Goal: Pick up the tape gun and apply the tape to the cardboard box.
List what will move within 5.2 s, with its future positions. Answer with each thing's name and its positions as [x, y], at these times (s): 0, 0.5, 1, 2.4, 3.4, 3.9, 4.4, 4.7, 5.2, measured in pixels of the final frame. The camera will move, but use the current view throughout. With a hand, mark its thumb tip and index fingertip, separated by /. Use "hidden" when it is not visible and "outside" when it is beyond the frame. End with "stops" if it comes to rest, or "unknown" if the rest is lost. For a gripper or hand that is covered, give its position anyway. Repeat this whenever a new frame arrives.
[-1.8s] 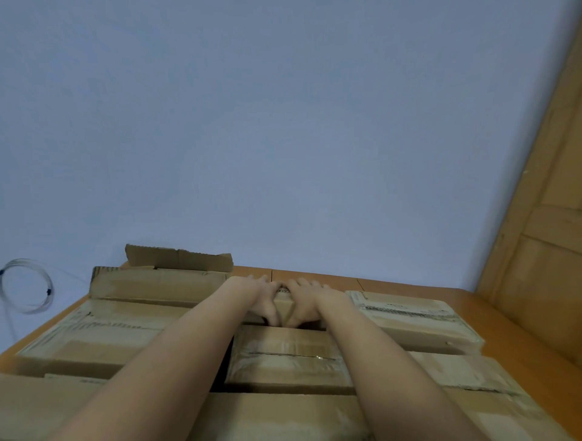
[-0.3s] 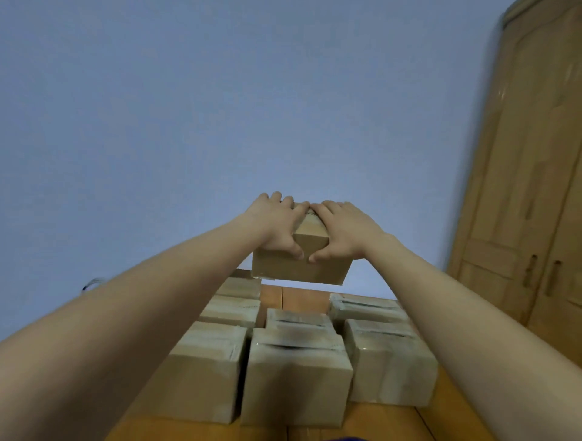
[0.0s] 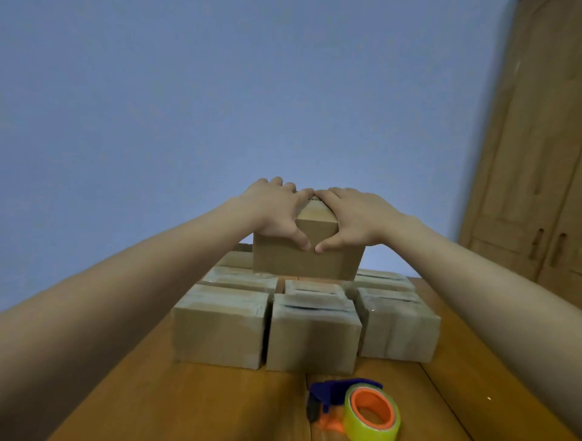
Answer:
small cardboard box: [309, 241] [266, 361] [220, 400] [237, 393] [286, 397] stops
blue and orange tape gun with yellow tape roll: [356, 409] [356, 409] [356, 409] [359, 366] [350, 337] [353, 321] [345, 315] [350, 322] [351, 317]
left hand: [312, 242]/[313, 189] [272, 367]/[277, 289] [224, 415]/[232, 335] [255, 406]/[255, 333] [313, 322]/[308, 308] [292, 330]/[292, 310] [310, 319]/[301, 309] [306, 315]/[301, 317] [303, 305]/[296, 309]
right hand: [313, 248]/[312, 193] [269, 368]/[269, 292] [219, 408]/[231, 340] [370, 356]/[353, 333] [361, 326]/[344, 298] [367, 309]/[348, 286] [357, 303]/[338, 280] [361, 308]/[335, 281] [368, 312]/[332, 275]

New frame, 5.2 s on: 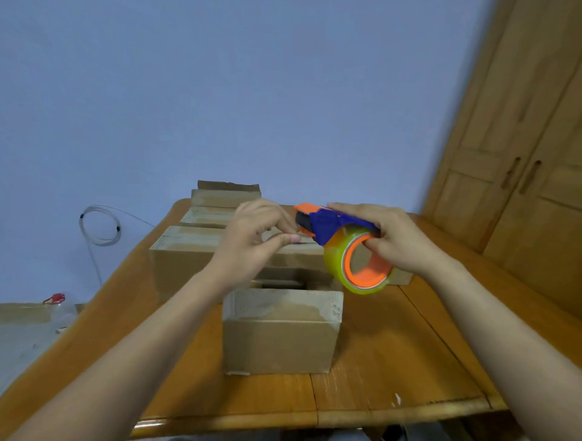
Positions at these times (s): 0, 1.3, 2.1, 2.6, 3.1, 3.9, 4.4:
blue and orange tape gun with yellow tape roll: [347, 246] [392, 255] [399, 265] [411, 259] [404, 260] [407, 260] [406, 250]
left hand: [300, 234]/[292, 240] [228, 241]/[230, 249] [225, 250]/[225, 252] [246, 241]/[249, 237] [247, 256]/[248, 243] [249, 259]/[237, 244] [249, 265]/[244, 253]
right hand: [367, 239]/[329, 202] [408, 248]/[377, 216] [414, 260]/[382, 229] [435, 261]/[406, 224] [424, 262]/[400, 225] [429, 263]/[405, 226] [425, 255]/[405, 218]

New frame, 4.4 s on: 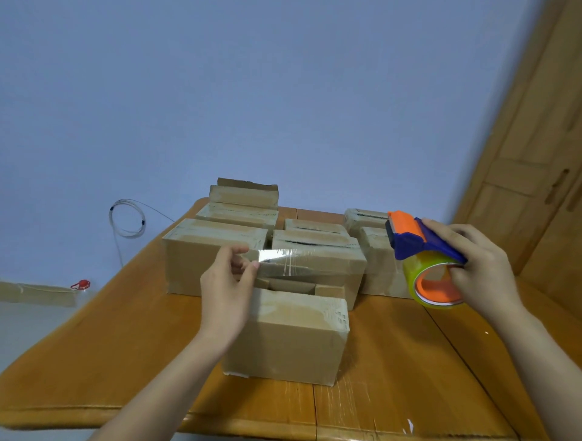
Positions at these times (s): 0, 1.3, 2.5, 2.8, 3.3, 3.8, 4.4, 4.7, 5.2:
blue and orange tape gun with yellow tape roll: [427, 257] [420, 253] [401, 287] [396, 288] [391, 290] [383, 298] [391, 293] [377, 307] [374, 311]
left hand: [255, 259]/[251, 246] [268, 251]/[258, 239] [254, 261]/[233, 230] [254, 256]/[229, 228] [250, 253]/[230, 228] [243, 254]/[227, 235] [240, 254]/[225, 236] [242, 255]/[224, 237] [243, 258]/[215, 225]
right hand: [450, 264]/[429, 221] [445, 264]/[422, 215] [422, 289]/[394, 250] [418, 291]/[392, 253] [410, 296]/[388, 254] [399, 306]/[380, 261] [413, 299]/[386, 257] [396, 315]/[376, 270] [388, 322]/[375, 273]

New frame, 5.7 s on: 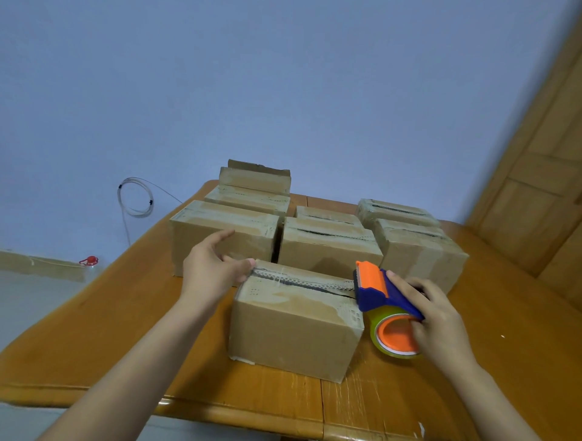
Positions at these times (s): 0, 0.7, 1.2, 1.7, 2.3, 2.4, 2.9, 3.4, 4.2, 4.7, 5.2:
small cardboard box: [296, 323] [296, 323] [296, 323] [296, 323] [296, 323] [296, 323] [296, 323] [280, 316] [249, 311] stops
blue and orange tape gun with yellow tape roll: [389, 309] [389, 310] [385, 309] [380, 305] [380, 307] [379, 306] [377, 308] [361, 310] [352, 329] [367, 344] [377, 339]
left hand: [258, 259]/[235, 226] [251, 267]/[236, 254] [255, 272]/[257, 273] [248, 283]/[251, 274] [265, 259]/[253, 230] [281, 272]/[266, 239] [277, 280]/[277, 255] [340, 307]/[331, 269] [315, 310]/[318, 266] [315, 310]/[320, 265] [310, 335]/[323, 273]
right hand: [404, 321]/[394, 270] [402, 321]/[394, 272] [398, 316]/[395, 269] [401, 318]/[391, 269] [402, 323]/[386, 272] [402, 322]/[387, 271] [397, 323]/[387, 272] [377, 323]/[374, 273] [369, 353]/[356, 291] [378, 382]/[366, 303] [383, 334]/[368, 287]

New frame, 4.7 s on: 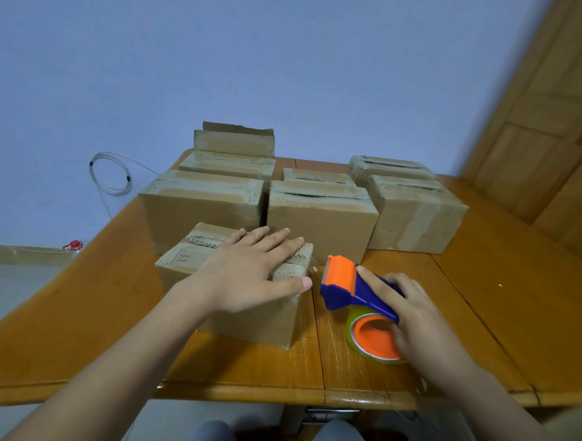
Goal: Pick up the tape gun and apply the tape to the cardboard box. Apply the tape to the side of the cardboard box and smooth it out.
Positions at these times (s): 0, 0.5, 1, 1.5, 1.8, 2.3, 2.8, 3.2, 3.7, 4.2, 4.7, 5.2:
small cardboard box: [236, 286] [235, 286] [235, 287] [235, 288] [236, 286] [236, 287] [235, 289] [236, 289] [236, 289] [237, 292] [262, 294] [268, 301]
blue and orange tape gun with yellow tape roll: [366, 307] [376, 303] [394, 270] [365, 298] [366, 304] [372, 308] [369, 311] [363, 302] [390, 308] [416, 300] [409, 275] [410, 263]
left hand: [308, 280]/[311, 230] [303, 307]/[314, 238] [296, 281]/[308, 243] [297, 276]/[318, 257] [295, 276]/[317, 258] [297, 276]/[317, 258] [299, 276]/[316, 257] [299, 278]/[316, 256] [298, 275]/[317, 259] [301, 314]/[316, 254] [326, 297]/[335, 245] [366, 205]/[378, 186]
right hand: [378, 343]/[363, 266] [382, 296]/[365, 249] [421, 271]/[379, 219] [379, 310]/[347, 257] [375, 302]/[361, 256] [387, 308]/[370, 261] [375, 302]/[352, 255] [361, 293]/[335, 249] [391, 301]/[362, 258] [414, 319]/[395, 279] [416, 300]/[389, 268] [418, 288]/[388, 252]

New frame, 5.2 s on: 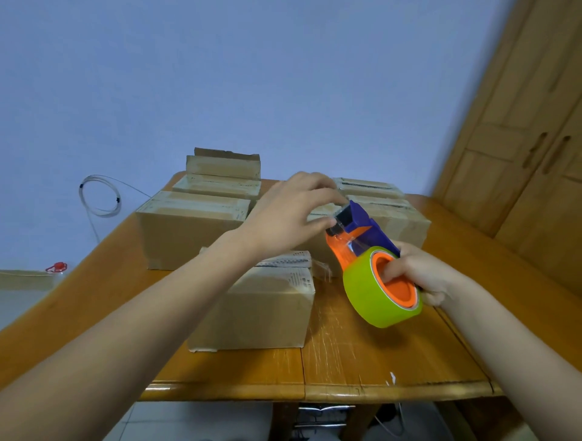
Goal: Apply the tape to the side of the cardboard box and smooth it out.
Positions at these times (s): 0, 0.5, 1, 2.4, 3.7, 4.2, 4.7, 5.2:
blue and orange tape gun with yellow tape roll: [374, 266] [380, 275] [379, 294] [372, 299] [387, 298] [378, 302] [392, 310] [387, 294]
left hand: [334, 218]/[344, 202] [342, 233]/[340, 231] [339, 256]/[331, 255] [304, 194]/[312, 223] [339, 254]/[336, 247] [331, 254]/[330, 246] [300, 202]/[301, 205] [306, 286]/[317, 257]
right hand: [380, 287]/[356, 259] [384, 295]/[358, 265] [384, 313]/[355, 282] [378, 322]/[354, 292] [388, 321]/[366, 288] [380, 325]/[358, 294] [395, 335]/[371, 302] [386, 313]/[373, 284]

